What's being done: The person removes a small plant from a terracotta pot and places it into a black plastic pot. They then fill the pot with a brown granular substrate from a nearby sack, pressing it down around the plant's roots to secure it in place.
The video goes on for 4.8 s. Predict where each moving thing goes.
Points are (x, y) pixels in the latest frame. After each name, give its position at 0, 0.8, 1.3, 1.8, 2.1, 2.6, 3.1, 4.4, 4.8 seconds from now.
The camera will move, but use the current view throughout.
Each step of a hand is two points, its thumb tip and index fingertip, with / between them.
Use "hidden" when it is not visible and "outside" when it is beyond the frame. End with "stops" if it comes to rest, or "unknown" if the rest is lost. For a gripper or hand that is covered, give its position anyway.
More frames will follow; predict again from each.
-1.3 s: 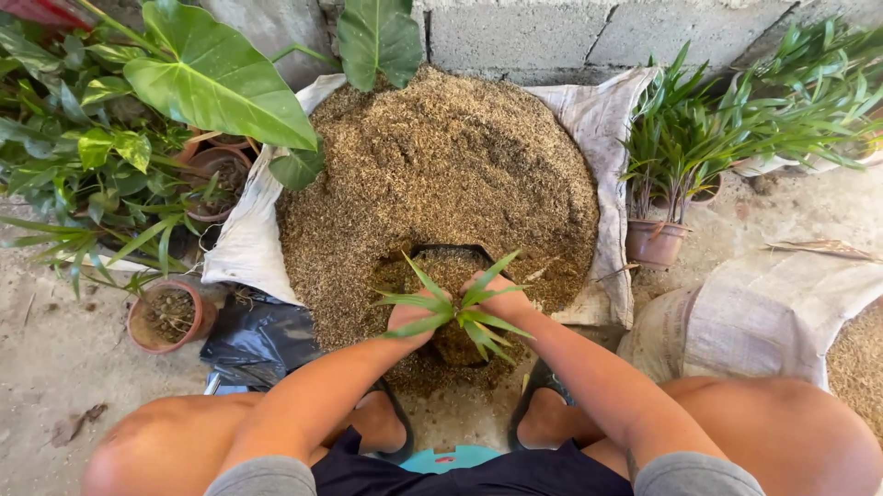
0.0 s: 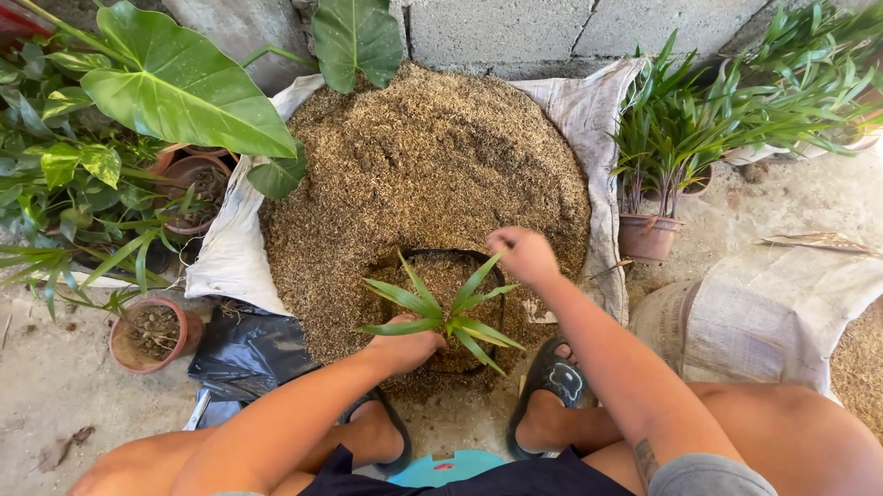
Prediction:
left hand: (427, 352)/(422, 347) (379, 318)/(407, 298) (385, 320)/(408, 281) (394, 315)/(402, 272) (391, 314)/(400, 270) (418, 313)/(434, 282) (429, 362)/(442, 363) (375, 299)/(374, 306) (405, 351)/(402, 340)
right hand: (488, 243)/(486, 241) (442, 177)/(457, 195) (453, 179)/(440, 186) (401, 297)/(406, 281) (412, 294)/(417, 267) (474, 289)/(467, 289) (486, 258)/(489, 258) (466, 201)/(463, 209) (472, 291)/(479, 295)

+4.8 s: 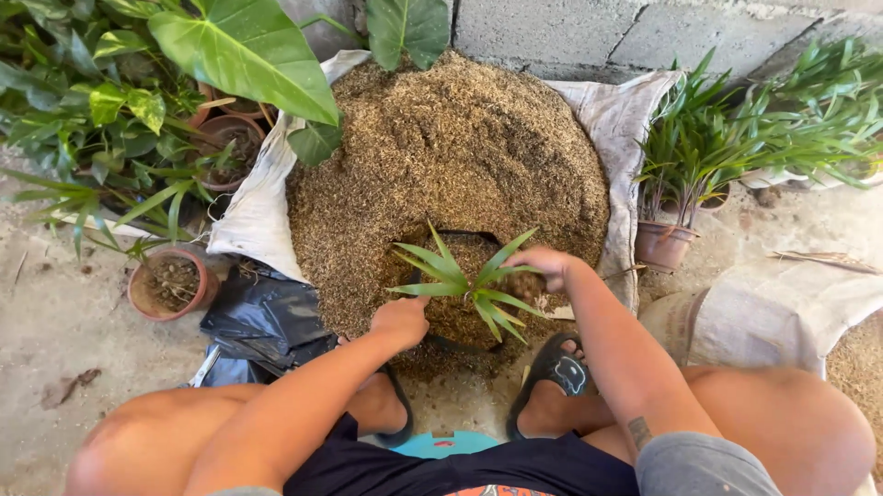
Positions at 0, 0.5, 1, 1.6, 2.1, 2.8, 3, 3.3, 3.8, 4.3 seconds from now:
small green palm seedling: (470, 289) (470, 289) (470, 289) (470, 289) (470, 289) (495, 288) (476, 299) (478, 295) (473, 294) (469, 300)
left hand: (425, 320)/(421, 311) (429, 318)/(432, 324) (425, 319)/(427, 330) (472, 318)/(460, 284) (468, 319)/(458, 284) (423, 278)/(406, 302) (410, 283)/(392, 303) (435, 254)/(436, 229) (432, 258)/(432, 246) (410, 280)/(396, 292)
right hand: (496, 268)/(502, 273) (434, 302)/(432, 297) (450, 337)/(431, 325) (477, 323)/(457, 271) (462, 337)/(464, 270) (528, 270)/(544, 281) (526, 276)/(542, 286) (499, 242)/(496, 222) (511, 259)/(511, 257) (824, 239)/(834, 216)

